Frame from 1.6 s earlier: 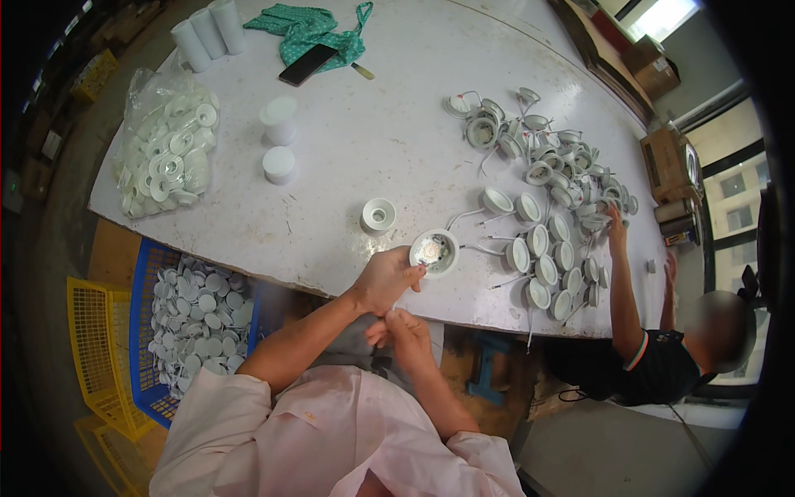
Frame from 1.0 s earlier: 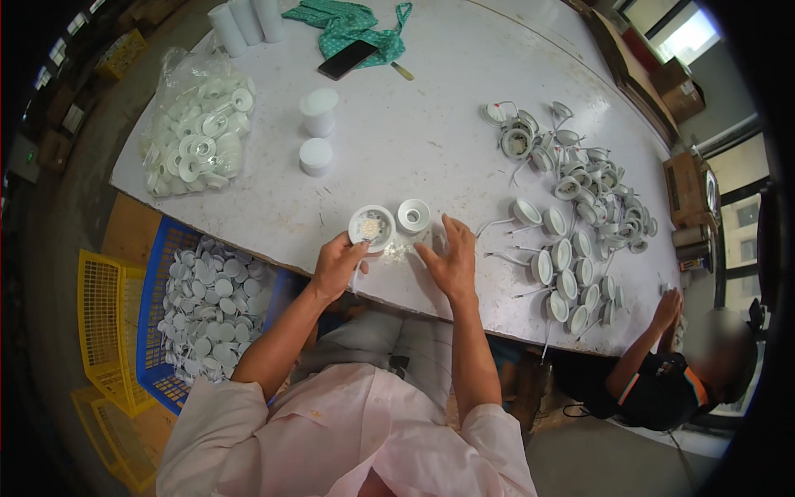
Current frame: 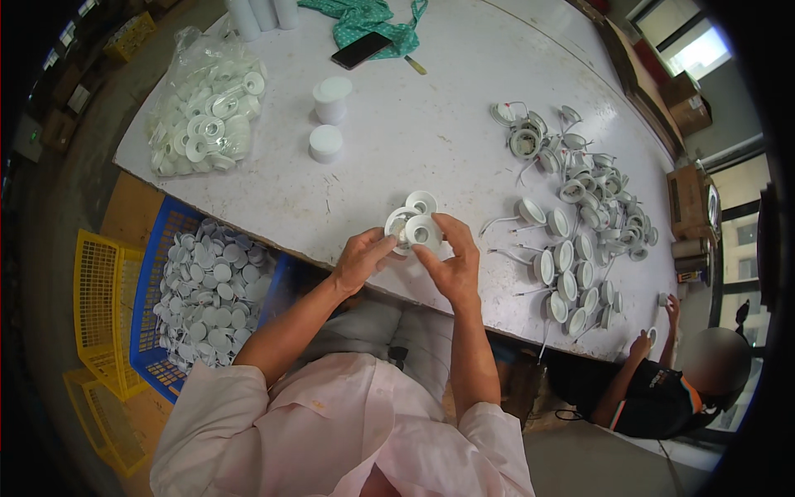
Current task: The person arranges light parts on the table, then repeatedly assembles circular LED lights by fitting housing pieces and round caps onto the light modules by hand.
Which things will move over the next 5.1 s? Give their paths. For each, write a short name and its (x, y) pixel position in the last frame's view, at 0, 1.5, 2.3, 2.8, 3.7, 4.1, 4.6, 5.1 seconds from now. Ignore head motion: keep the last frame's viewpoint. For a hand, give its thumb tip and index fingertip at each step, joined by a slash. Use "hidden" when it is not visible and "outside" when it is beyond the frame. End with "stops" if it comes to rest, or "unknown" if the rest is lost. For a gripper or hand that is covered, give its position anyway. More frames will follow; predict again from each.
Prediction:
white round LED housing with wire: (402, 229) (449, 252) (530, 240) stops
white round LED housing with wire: (523, 143) (523, 143) (523, 143) (523, 143) (519, 150) (514, 193) (483, 218) (469, 223)
white ring-shaped reflector cup: (421, 232) (452, 252) (533, 240) stops
left hand: (392, 237)/(401, 240) (436, 256)/(435, 260) (447, 252)/(448, 239) (428, 268)/(434, 258) (434, 271)/(437, 262) (470, 241)/(469, 200) (476, 252)/(476, 211) (449, 245)/(451, 215)
right hand: (418, 247)/(437, 216) (438, 275)/(463, 231) (515, 251)/(536, 233) (532, 166)/(543, 165) (518, 162)/(518, 165) (517, 200)/(505, 196) (487, 228)/(479, 217) (469, 214)/(476, 204)

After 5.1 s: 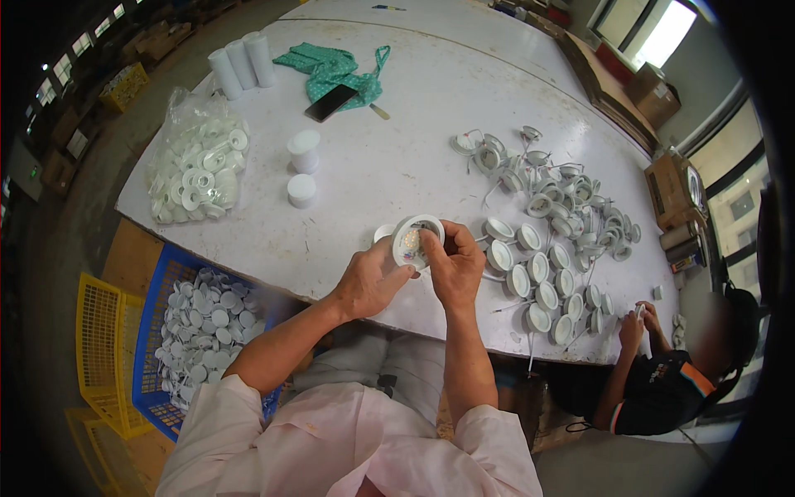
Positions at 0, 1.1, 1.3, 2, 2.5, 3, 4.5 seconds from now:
white round LED housing with wire: (419, 242) (348, 267) (360, 264) (373, 272) (377, 277) (384, 271) (466, 212)
white ring-shaped reflector cup: (384, 235) (393, 236) (392, 237) (372, 271) (377, 277) (384, 271) (467, 211)
left hand: (408, 266)/(409, 240) (346, 285)/(353, 277) (355, 280)/(361, 274) (366, 283)/(373, 281) (367, 286)/(372, 282) (380, 286)/(384, 280) (404, 294)/(407, 289)
right hand: (423, 237)/(430, 227) (389, 248)/(406, 223) (398, 246)/(412, 228) (385, 279)/(390, 252) (387, 275)/(388, 267) (398, 282)/(412, 254) (456, 224)/(471, 200)

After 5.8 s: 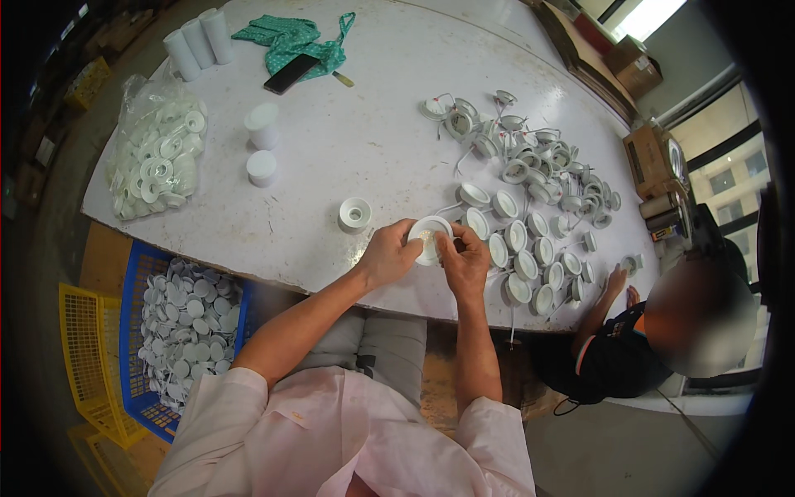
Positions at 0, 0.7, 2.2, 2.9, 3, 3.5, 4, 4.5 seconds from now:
white round LED housing with wire: (430, 240) (427, 242) (449, 189) (437, 184) stops
white round LED housing with wire: (486, 147) (486, 147) (486, 147) (486, 147) (486, 147) (498, 132) (418, 246) (406, 250)
white ring-shaped reflector cup: (430, 240) (427, 242) (450, 189) (438, 184) stops
left hand: (418, 243)/(422, 231) (417, 249)/(420, 242) (381, 202)/(378, 194) (335, 237)/(341, 233) (331, 248)/(338, 244) (354, 247)/(360, 235) (399, 254)/(410, 244) (395, 270)/(397, 251)
right hand: (439, 238)/(441, 230) (437, 240)/(440, 235) (436, 204)/(458, 174) (458, 168)/(476, 155) (483, 156)/(500, 146) (494, 152)/(504, 143) (444, 256)/(437, 242) (409, 250)/(410, 236)

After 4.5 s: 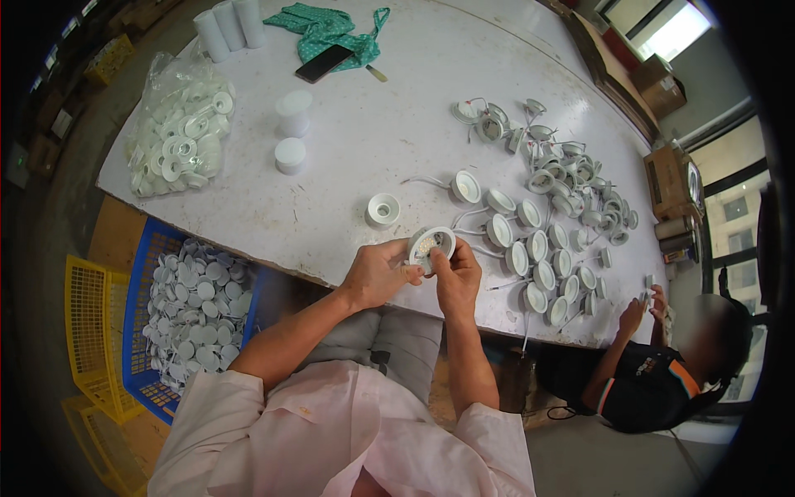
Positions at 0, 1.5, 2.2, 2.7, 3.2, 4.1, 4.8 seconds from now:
white round LED housing with wire: (431, 250) (345, 252) (390, 249) (395, 258) (392, 261) (432, 252) (486, 270)
white ring-shaped reflector cup: (383, 209) (379, 204) (400, 251) (395, 258) (392, 261) (432, 252) (487, 270)
left hand: (420, 269)/(422, 251) (333, 265)/(341, 263) (380, 265)/(385, 260) (385, 267)/(387, 264) (380, 267)/(382, 263) (422, 255)/(423, 261) (462, 275)/(464, 265)
right hand: (434, 251)/(436, 237) (371, 214)/(387, 193) (397, 272)/(409, 231) (404, 265)/(408, 247) (401, 263)/(404, 253) (435, 267)/(452, 251) (478, 288)/(499, 273)

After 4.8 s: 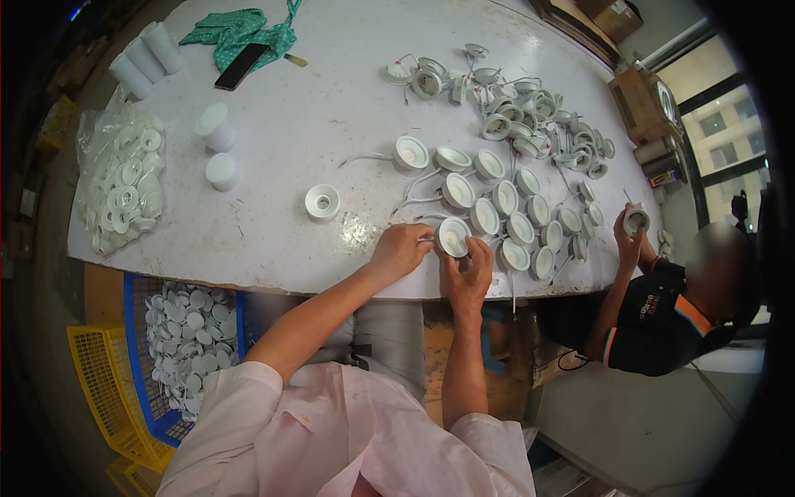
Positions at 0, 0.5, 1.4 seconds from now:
white round LED housing with wire: (453, 237) (464, 225) (465, 225)
white ring-shaped reflector cup: (455, 237) (465, 225) (466, 226)
left hand: (430, 248)/(430, 236) (440, 229)/(443, 220) (383, 268)/(386, 261)
right hand: (450, 257)/(469, 238) (457, 246)/(479, 226) (514, 136)/(521, 125)

